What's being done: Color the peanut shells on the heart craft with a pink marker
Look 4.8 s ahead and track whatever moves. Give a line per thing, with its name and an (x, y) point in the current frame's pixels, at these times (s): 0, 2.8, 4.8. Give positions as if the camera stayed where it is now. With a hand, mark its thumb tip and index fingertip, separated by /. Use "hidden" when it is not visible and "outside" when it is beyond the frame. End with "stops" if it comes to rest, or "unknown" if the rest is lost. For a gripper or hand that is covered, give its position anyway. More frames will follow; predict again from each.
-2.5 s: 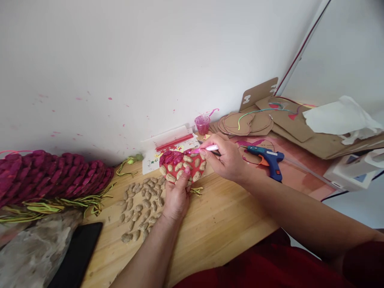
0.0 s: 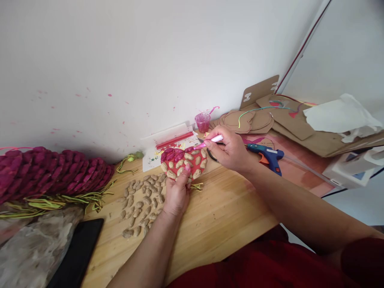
pink and white brush marker: (208, 142) (209, 141) (213, 136)
left hand: (193, 164)/(188, 162) (194, 165)/(188, 165) (193, 165)/(184, 175)
right hand: (206, 141)/(209, 142) (205, 140)/(208, 141) (210, 134)/(213, 136)

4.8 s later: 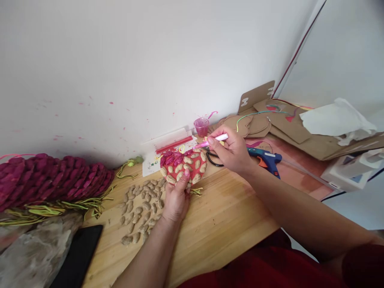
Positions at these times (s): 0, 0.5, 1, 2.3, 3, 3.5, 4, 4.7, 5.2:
heart craft with peanut shells: (183, 166) (184, 166) (184, 165) (185, 166) (190, 166) (195, 171) (197, 175) (199, 178) (199, 178)
pink and white brush marker: (211, 141) (212, 139) (218, 133) (205, 144) (213, 135) (212, 136) (211, 139) stops
left hand: (192, 170)/(183, 179) (193, 169)/(186, 173) (193, 169)/(189, 166) (197, 171)/(192, 162) (201, 172)/(198, 166) (207, 176)/(202, 183) (197, 180)/(184, 199) (183, 163)/(182, 161) (183, 154)/(184, 157)
right hand: (208, 139)/(211, 141) (210, 135)/(213, 138) (220, 124)/(222, 129) (204, 138)/(209, 141) (214, 128)/(216, 133) (213, 128)/(215, 134) (211, 131)/(214, 137) (209, 131)/(212, 138) (208, 130)/(213, 138)

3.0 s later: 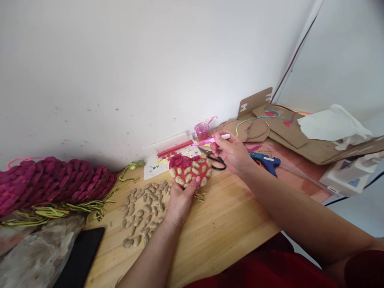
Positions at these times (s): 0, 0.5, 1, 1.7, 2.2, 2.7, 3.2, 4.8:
heart craft with peanut shells: (190, 170) (196, 175) (198, 178) (200, 182) stops
pink and white brush marker: (212, 140) (212, 141) (210, 144) (210, 145) (210, 145) (208, 151) (205, 154) (203, 154)
left hand: (201, 176)/(199, 170) (207, 179)/(202, 187) (197, 184)/(185, 202) (184, 167)/(183, 165) (184, 158)/(185, 161) (173, 155)/(170, 158) (107, 214)/(104, 213) unknown
right hand: (214, 134)/(216, 138) (212, 134)/(215, 139) (210, 136)/(213, 142) (209, 137)/(212, 143) (207, 135)/(212, 143) (200, 141)/(209, 150) (196, 148)/(206, 152) (198, 147)/(207, 150)

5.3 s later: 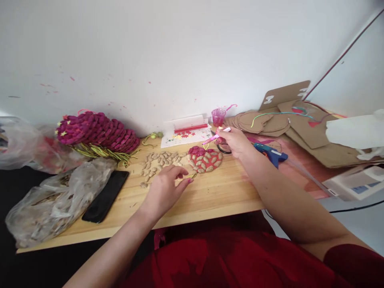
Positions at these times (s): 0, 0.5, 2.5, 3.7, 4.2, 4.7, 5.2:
heart craft with peanut shells: (205, 160) (205, 160) (210, 154) (201, 141) (203, 143) (201, 142) (198, 140)
pink and white brush marker: (217, 135) (218, 135) (222, 129) (232, 102) (221, 110) (219, 111) (224, 108)
left hand: (189, 179)/(187, 177) (200, 162)/(193, 165) (222, 165)/(215, 165) (208, 153)/(207, 154) (208, 151)/(206, 158) (207, 149)/(204, 157) (202, 145)/(202, 159)
right hand: (213, 132)/(218, 133) (212, 134)/(218, 136) (219, 123)/(225, 128) (232, 95)/(232, 101) (220, 110)/(221, 111) (216, 112)/(218, 115) (222, 106)/(224, 111)

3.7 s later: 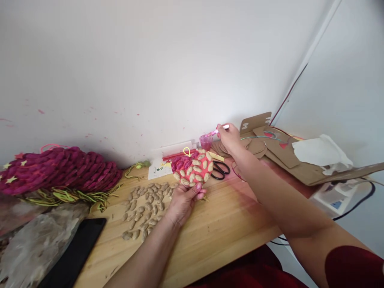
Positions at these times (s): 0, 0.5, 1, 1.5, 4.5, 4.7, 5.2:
heart craft with peanut shells: (193, 169) (195, 171) (192, 170) (190, 168) (186, 177) stops
pink and white brush marker: (217, 130) (207, 136) (205, 136) (210, 134) (211, 158) (211, 157) (214, 155)
left hand: (204, 185)/(201, 184) (203, 182)/(201, 189) (202, 180)/(198, 187) (196, 177)/(196, 190) (199, 181)/(196, 178) stops
right hand: (216, 125)/(217, 130) (206, 136)/(206, 136) (203, 137)/(205, 140) (208, 133)/(210, 137) (211, 157)/(211, 158) (211, 156)/(212, 157) (214, 154)/(214, 154)

